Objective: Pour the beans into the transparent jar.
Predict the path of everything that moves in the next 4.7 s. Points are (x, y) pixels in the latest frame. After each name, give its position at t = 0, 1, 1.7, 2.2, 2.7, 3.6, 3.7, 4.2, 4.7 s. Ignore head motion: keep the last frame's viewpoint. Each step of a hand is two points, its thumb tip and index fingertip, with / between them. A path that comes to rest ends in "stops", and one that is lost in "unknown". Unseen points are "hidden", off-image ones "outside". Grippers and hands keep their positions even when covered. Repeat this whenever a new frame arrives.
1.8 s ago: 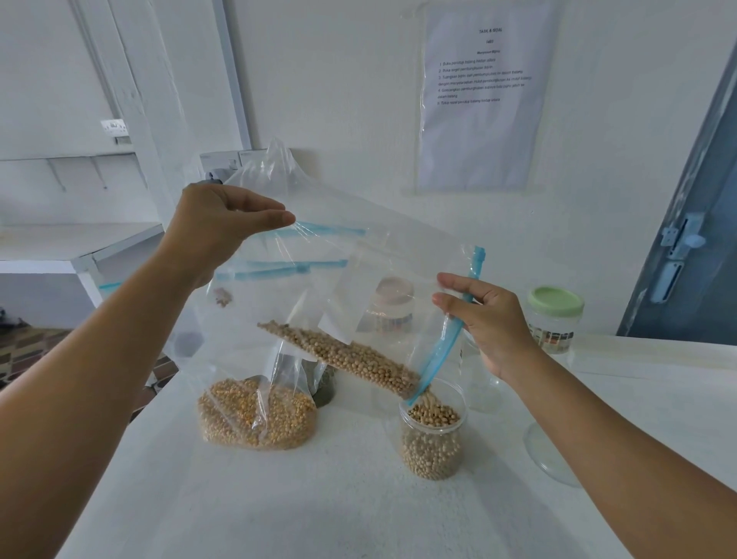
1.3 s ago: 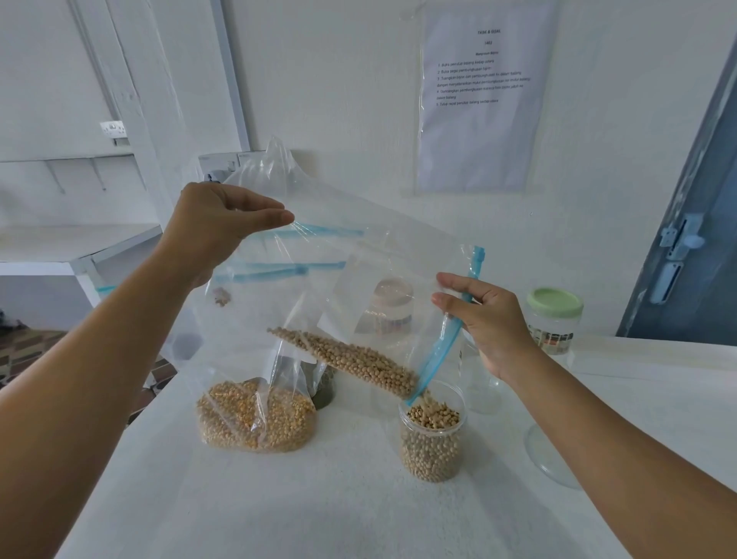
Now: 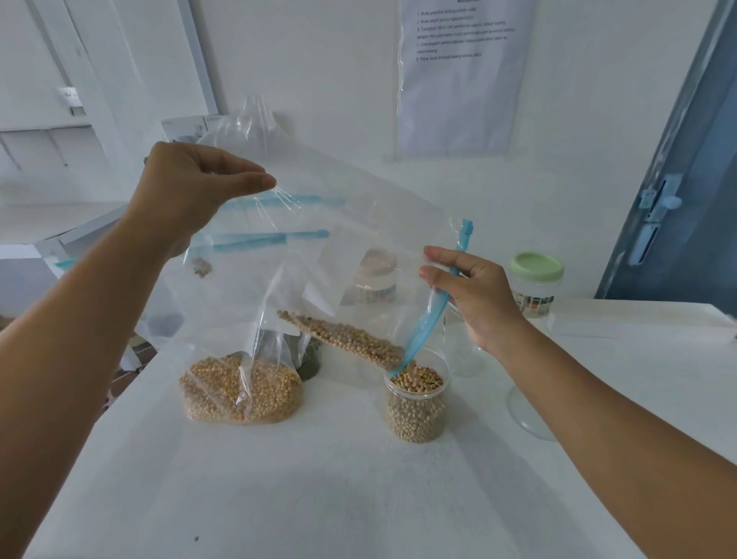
clear zip bag with blue seal (bean bag): (325, 251) (322, 254) (324, 243) (334, 242) (335, 242) (339, 242) (341, 245) (349, 263) (356, 247)
left hand: (272, 173)/(262, 167) (276, 180)/(264, 173) (278, 165)/(268, 156) (290, 168)/(281, 157) (290, 169)/(283, 158) (263, 179)/(296, 159) (266, 193)/(294, 169) (260, 242)/(266, 228) (252, 192)/(278, 195)
right hand: (422, 270)/(426, 249) (424, 270)/(428, 250) (429, 265)/(433, 245) (437, 268)/(443, 246) (439, 267)/(444, 246) (444, 264)/(448, 245) (444, 268)/(449, 248) (448, 274)/(453, 255) (448, 273)/(449, 255)

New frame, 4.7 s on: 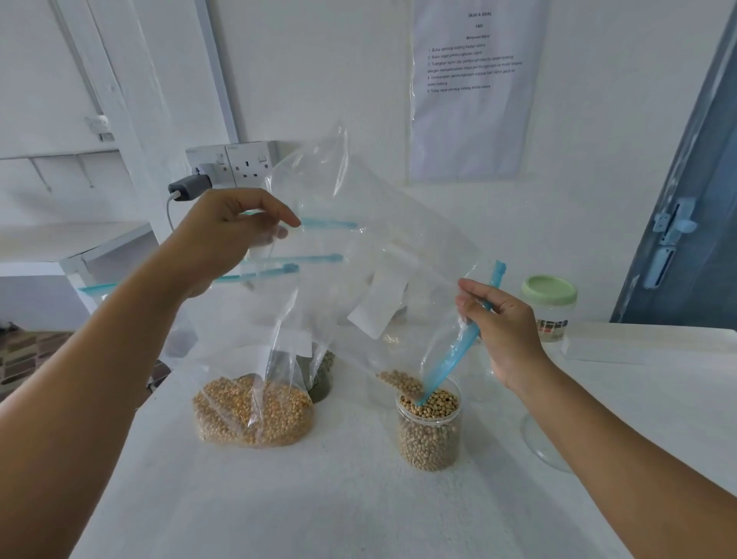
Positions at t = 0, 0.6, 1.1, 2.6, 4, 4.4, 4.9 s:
clear zip bag with blue seal (bean bag): (368, 272) (378, 262) (376, 263) (383, 261) (382, 271) (383, 276) (383, 277)
left hand: (271, 221)/(296, 224) (283, 198)/(310, 190) (282, 197)/(310, 189) (286, 200)/(314, 192) (284, 217)/(299, 202) (263, 264)/(273, 253) (261, 246)/(266, 236)
right hand: (460, 298)/(460, 280) (450, 316)/(456, 287) (456, 318)/(453, 290) (438, 339)/(465, 292) (440, 345)/(454, 293) (443, 348)/(458, 297) (443, 349)/(459, 299)

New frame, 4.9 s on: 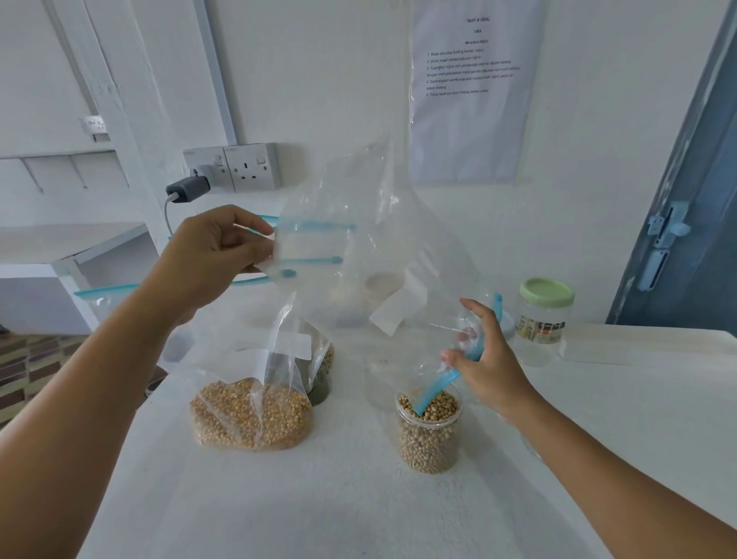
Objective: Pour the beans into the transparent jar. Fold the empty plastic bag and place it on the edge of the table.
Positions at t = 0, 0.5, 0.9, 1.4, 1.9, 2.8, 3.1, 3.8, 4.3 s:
clear zip bag with blue seal (bean bag): (385, 280) (386, 282) (380, 279) (382, 273) (387, 257) (383, 273) (390, 274) (400, 276) (385, 318)
left hand: (263, 248)/(268, 238) (270, 252)/(266, 232) (260, 220)/(245, 208) (409, 373)/(415, 354) (404, 363)/(410, 355) (403, 360)/(411, 352) (371, 328)/(377, 316) (342, 345)/(369, 299) (407, 254)/(419, 251)
right hand: (444, 351)/(459, 301) (447, 353)/(463, 303) (446, 353)/(460, 302) (444, 351)/(467, 300) (439, 368)/(445, 341) (438, 364)/(430, 354) (452, 364)/(440, 355) (504, 313)/(473, 291) (534, 282)/(504, 284)

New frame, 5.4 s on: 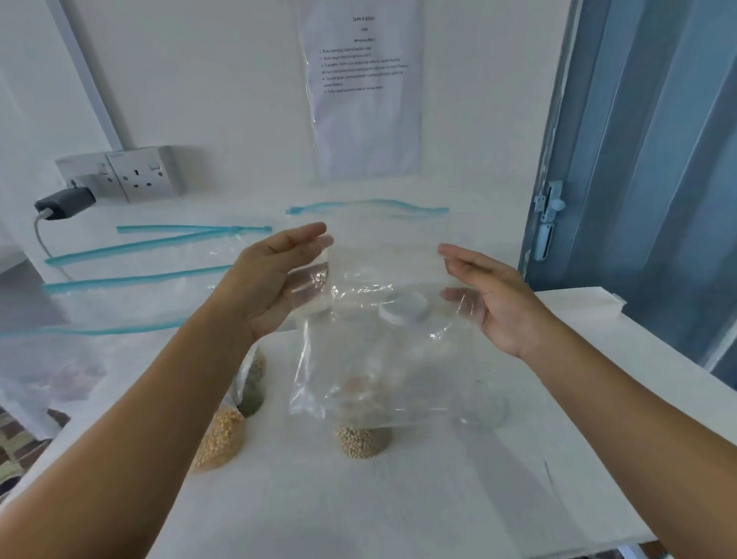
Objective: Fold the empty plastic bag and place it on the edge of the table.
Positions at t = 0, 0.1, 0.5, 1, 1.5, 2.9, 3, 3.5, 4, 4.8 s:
clear zip bag with blue seal (bean bag): (382, 323) (420, 333) (587, 350) (640, 426) (609, 414) (604, 404) (608, 403) (624, 405) (638, 425) (635, 431)
long white cardboard box: (570, 304) (570, 304) (570, 304) (570, 304) (570, 304) (555, 306) (554, 306) (559, 311) stops
left hand: (321, 246)/(324, 228) (362, 246)/(363, 231) (521, 270)/(522, 249) (555, 369)/(566, 352) (540, 370)/(547, 361) (528, 313)/(525, 316) (527, 314)/(525, 315) (592, 319)/(558, 294) (659, 432)/(599, 375) (655, 445)/(591, 378)
right hand: (448, 268)/(440, 250) (484, 265)/(475, 252) (651, 272)/(635, 259) (666, 356)/(649, 344) (646, 366)/(627, 347) (588, 349)/(576, 333) (596, 350)/(577, 336) (609, 350)/(588, 325) (653, 424)/(623, 371) (657, 431)/(623, 372)

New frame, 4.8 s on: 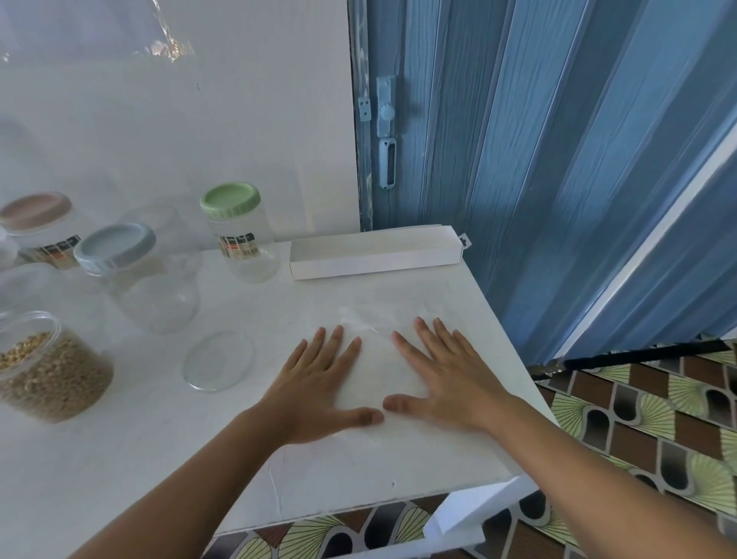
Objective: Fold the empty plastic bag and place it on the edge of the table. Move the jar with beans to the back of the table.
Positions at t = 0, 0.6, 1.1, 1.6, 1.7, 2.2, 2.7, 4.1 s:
clear zip bag with blue seal (bean bag): (386, 394) (385, 391) (389, 351) stops
short transparent jar (bean jar): (51, 369) (51, 369) (51, 369) (51, 369) (57, 371) (75, 377) (94, 382) (108, 384)
clear round lid: (219, 361) (219, 361) (213, 360) (207, 358) (194, 361) (60, 337) (15, 351) (10, 364)
left hand: (378, 414)/(357, 334) (373, 413)/(357, 335) (234, 332)/(220, 292) (27, 366)/outside (24, 367)/outside (12, 407)/(16, 332) (37, 415)/(39, 334) (46, 420)/(48, 330)
right hand: (387, 400)/(398, 328) (389, 398)/(398, 331) (295, 345)/(320, 290) (171, 397)/(212, 322) (155, 400)/(197, 316) (6, 397)/(33, 261) outside/(11, 309) outside/(41, 300)

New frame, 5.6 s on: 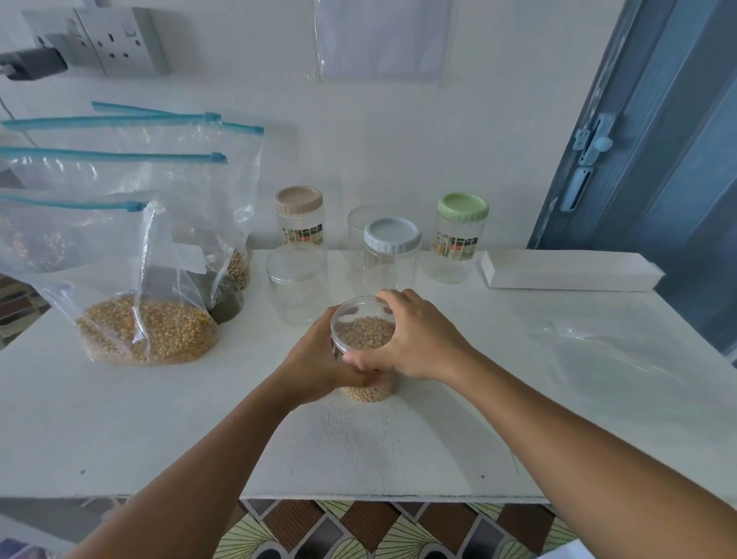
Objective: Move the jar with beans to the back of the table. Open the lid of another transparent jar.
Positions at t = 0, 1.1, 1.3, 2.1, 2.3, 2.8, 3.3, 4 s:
short transparent jar (bean jar): (366, 358) (469, 300) (468, 307) stops
clear round lid: (364, 325) (489, 266) (486, 265) (474, 262) (474, 262) hidden hidden hidden
transparent jar with pale blue lid: (390, 263) (390, 263) (390, 263) (379, 301) (377, 303) stops
pale blue screw lid: (391, 235) (391, 235) (391, 235) (378, 258) (378, 261) stops
left hand: (380, 382)/(363, 310) (454, 318)/(423, 283) (413, 287)/(370, 259) (401, 299)/(384, 251) (400, 303)/(382, 249) (397, 307)/(370, 228) (402, 306)/(379, 244) (401, 309)/(378, 247)
right hand: (345, 359)/(375, 293) (464, 270)/(480, 225) (419, 247)/(435, 206) (345, 273)/(384, 247) (351, 278)/(380, 250) (358, 277)/(384, 239) (364, 279)/(361, 230) (372, 292)/(356, 242)

